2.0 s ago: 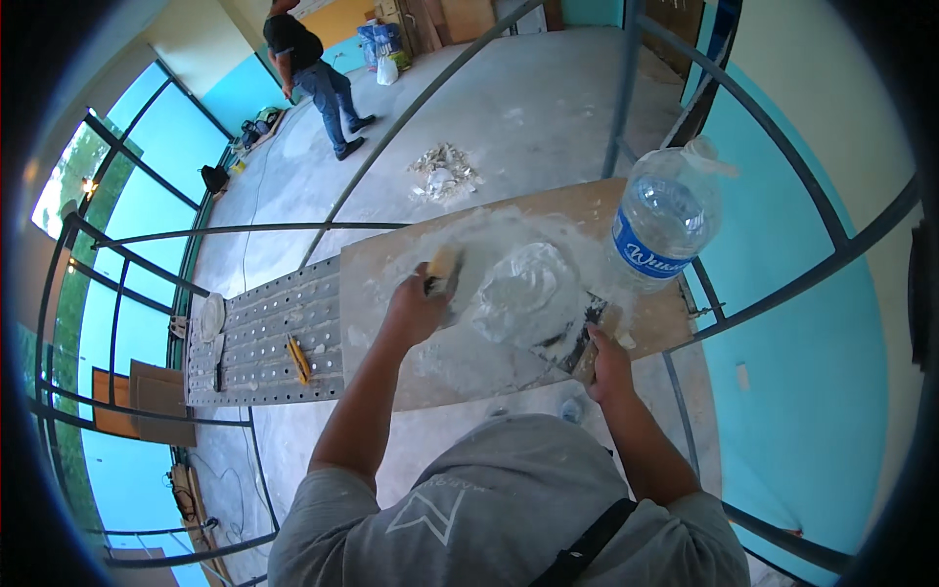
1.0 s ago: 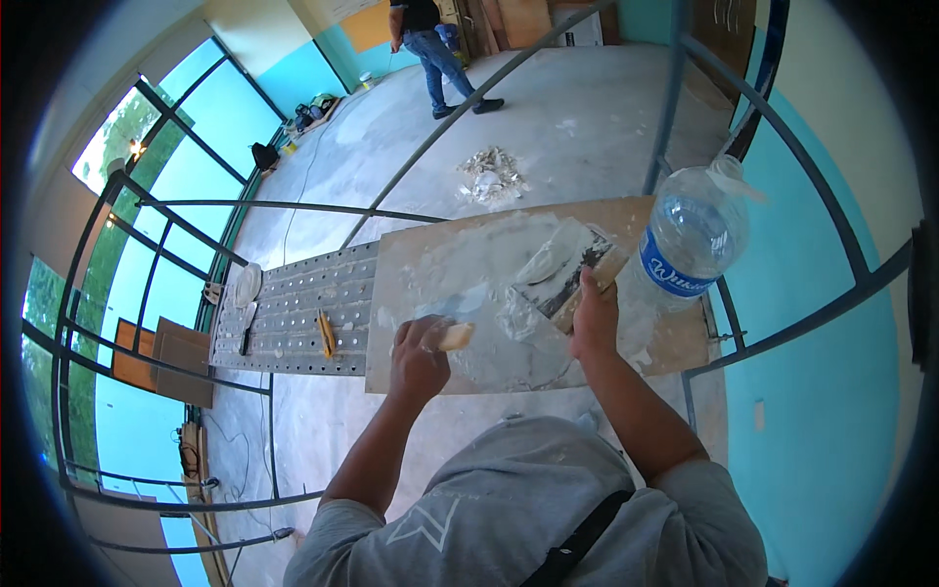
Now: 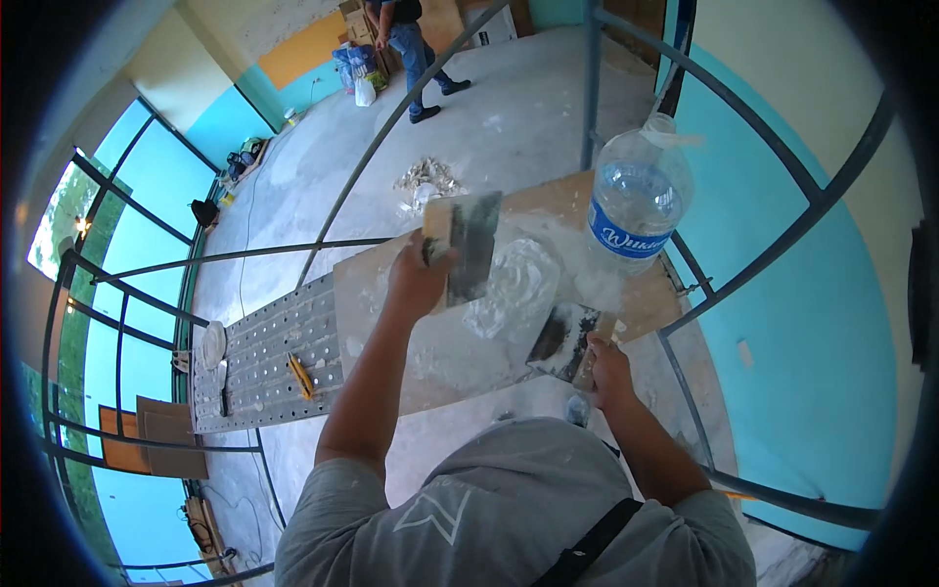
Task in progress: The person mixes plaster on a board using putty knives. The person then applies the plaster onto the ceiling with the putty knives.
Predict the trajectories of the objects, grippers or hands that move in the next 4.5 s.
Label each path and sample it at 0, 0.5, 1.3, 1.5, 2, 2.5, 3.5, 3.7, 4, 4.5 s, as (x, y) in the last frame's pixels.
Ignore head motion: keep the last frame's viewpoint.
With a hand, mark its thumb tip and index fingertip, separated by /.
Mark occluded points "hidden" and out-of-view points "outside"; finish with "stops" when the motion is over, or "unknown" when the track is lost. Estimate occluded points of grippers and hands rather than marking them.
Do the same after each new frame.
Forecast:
wide putty knife with light wooden handle: (464, 245) (494, 323) (459, 318) (457, 332) (455, 338) (493, 310) (495, 286) (483, 294) (441, 301) (426, 349)
wide putty knife with dark stained blade: (572, 345) (539, 300) (502, 349) (512, 340) (546, 272) (587, 316) (549, 318) (538, 326) (491, 326) (464, 392)
yellow utility knife: (301, 376) (301, 376) (301, 376) (301, 376) (301, 376) (301, 376) (291, 369) (290, 367) (239, 380) (226, 392)
left hand: (453, 259)/(439, 243) (475, 347)/(474, 330) (446, 296)/(452, 310) (451, 310)/(445, 323) (448, 359)/(456, 343) (462, 326)/(468, 311) (322, 365)/(313, 360) (311, 367)/(308, 362) (252, 383)/(251, 382) (238, 393)/(230, 388)
right hand: (590, 335)/(586, 335) (546, 294)/(538, 292) (515, 330)/(497, 334) (529, 322)/(509, 325) (555, 270)/(554, 263) (591, 307)/(589, 297) (571, 329)/(563, 309) (558, 337)/(557, 316) (511, 334)/(511, 315) (481, 405)/(489, 392)

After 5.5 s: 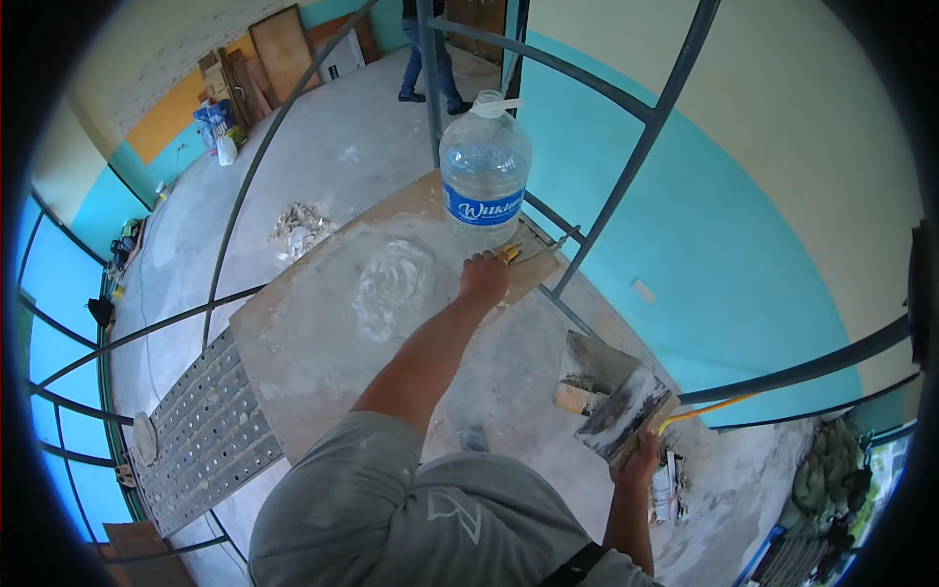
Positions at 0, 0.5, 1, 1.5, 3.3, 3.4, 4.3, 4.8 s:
wide putty knife with light wooden handle: (590, 374) (490, 338) (445, 394) (491, 500) hidden hidden hidden hidden
wide putty knife with dark stained blade: (628, 415) (553, 350) (513, 347) (523, 397) hidden hidden hidden hidden
yellow utility knife: (508, 255) (653, 131) stops
narrow scraper with black handle: (525, 247) (585, 230) (665, 210) hidden hidden hidden hidden hidden
left hand: (501, 271)/(500, 261) (449, 399)/(441, 381) (471, 586)/outside unknown
right hand: (647, 427)/(642, 411) (581, 351)/(569, 343) (545, 323)/(504, 320) (560, 368)/(501, 353) unknown

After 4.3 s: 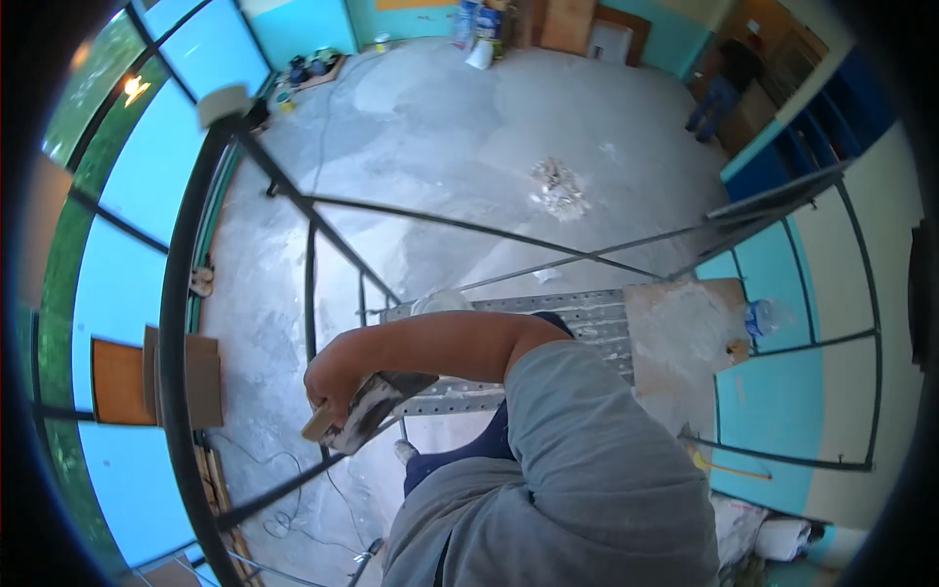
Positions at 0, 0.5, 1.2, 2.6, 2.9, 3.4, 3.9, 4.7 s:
wide putty knife with light wooden handle: (408, 384) (492, 294) (514, 47) (637, 167) (663, 201) (681, 214) (706, 217) (686, 278)
wide putty knife with dark stained blade: (357, 412) (401, 276) outside (770, 456) (804, 440) (808, 439) (809, 435) (691, 426)
left hand: (254, 584)/outside (338, 386)/(326, 399) (286, 115)/(275, 127) (653, 181)/(640, 179) (660, 206)/(656, 200) (686, 215)/(663, 205) (711, 217)/(704, 205) (686, 273)/(681, 269)
right hand: (348, 425)/(341, 408) (390, 271)/(398, 260) outside/(562, 3) (780, 478)/(767, 464) (809, 465)/(808, 445) (820, 463)/(806, 446) (820, 455)/(804, 444) (709, 440)/(683, 425)

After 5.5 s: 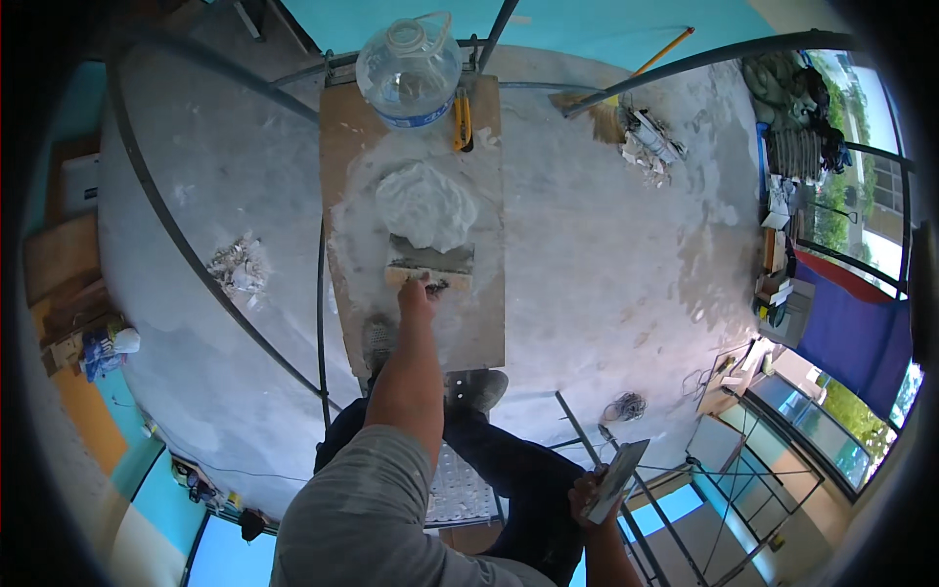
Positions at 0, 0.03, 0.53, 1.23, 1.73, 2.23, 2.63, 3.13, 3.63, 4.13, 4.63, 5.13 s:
wide putty knife with light wooden handle: (430, 264) (428, 264) (402, 248) hidden hidden hidden hidden hidden hidden hidden hidden hidden
wide putty knife with dark stained blade: (618, 478) (617, 479) (568, 459) hidden hidden hidden hidden hidden hidden hidden hidden hidden
left hand: (433, 277)/(430, 275) (430, 276)/(429, 273) (387, 274)/(379, 250) unknown
right hand: (625, 475)/(603, 473) (625, 475)/(603, 474) (586, 461)/(565, 455) unknown

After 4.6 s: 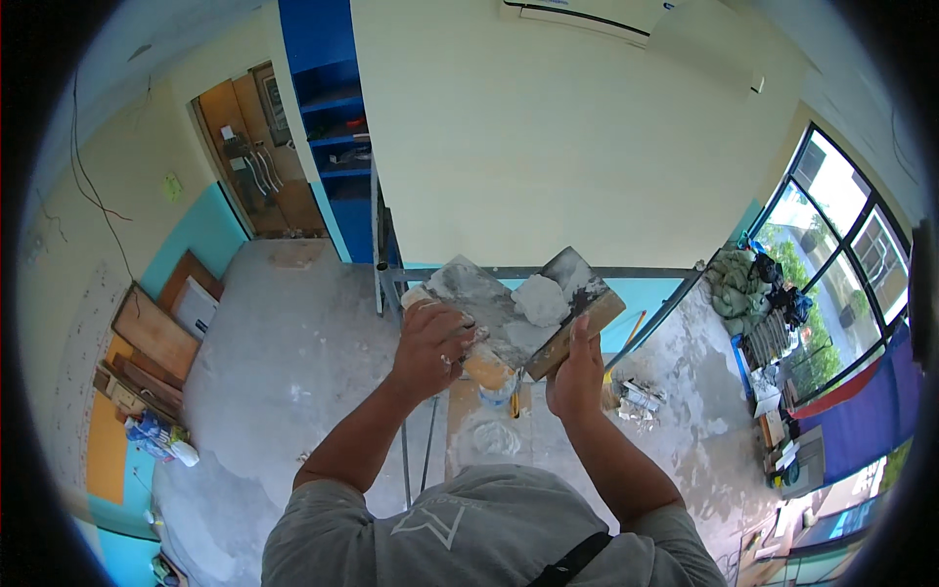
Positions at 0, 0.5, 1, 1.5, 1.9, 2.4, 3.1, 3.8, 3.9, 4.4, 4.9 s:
wide putty knife with light wooden handle: (472, 318) (483, 304) (490, 278) (272, 36) hidden hidden hidden hidden hidden hidden (348, 179)
wide putty knife with dark stained blade: (569, 311) (562, 310) (547, 330) (556, 333) (580, 315) (575, 312) (555, 331) (566, 342) (569, 344) (559, 338) (546, 353)
left hand: (465, 350)/(479, 333) (478, 337)/(472, 311) (465, 306)/(470, 285) (276, 47)/(237, 53) unknown
right hand: (587, 319)/(575, 303) (567, 333)/(570, 309) (546, 340)/(548, 323) (581, 334)/(564, 317) (601, 322)/(589, 310) (595, 321)/(581, 310) (577, 338)/(565, 324) (591, 347)/(583, 350) (590, 350)/(582, 351) (583, 345)/(570, 325) (573, 347)/(546, 330)

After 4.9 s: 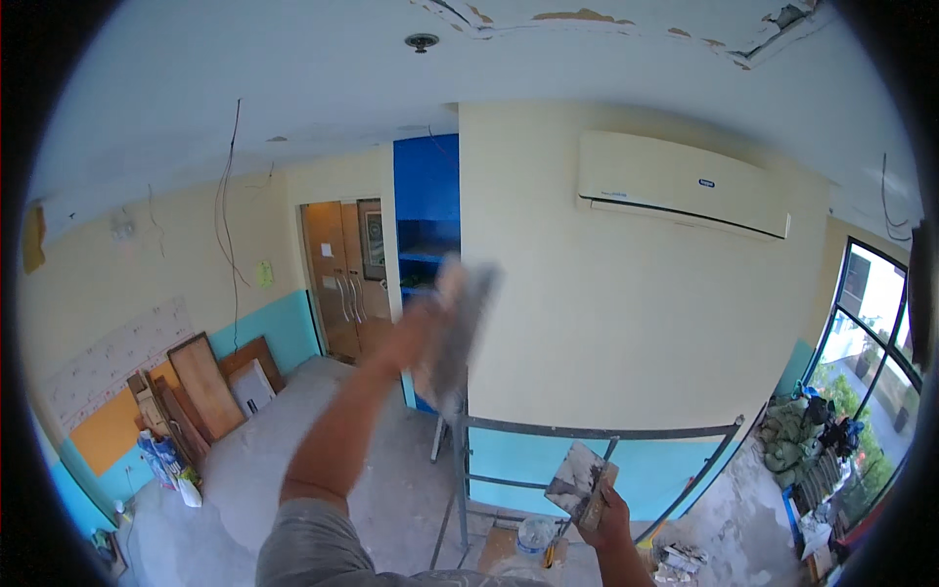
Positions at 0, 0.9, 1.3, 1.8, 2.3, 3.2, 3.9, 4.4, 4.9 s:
wide putty knife with light wooden handle: (459, 335) (556, 454) (532, 385) (405, 79) (402, 3) (371, 3) (369, 11) outside (279, 59)
wide putty knife with dark stained blade: (581, 484) (628, 452) (616, 440) (643, 456) (670, 462) (660, 477) (635, 478) (622, 487) (602, 489)
left hand: (433, 328)/(434, 314) (549, 458)/(547, 439) (521, 393)/(517, 365) (399, 88)/(366, 85) outside/(366, 12) (360, 10)/(331, 20) (340, 25)/(326, 12) outside (271, 69)/(232, 80)
right hand: (604, 480)/(584, 467) (622, 473)/(630, 456) (600, 451)/(604, 437) (643, 478)/(649, 463) (668, 482)/(680, 467) (662, 493)/(672, 479) (633, 490)/(641, 478) (621, 499)/(633, 485) (624, 493)/(615, 484)

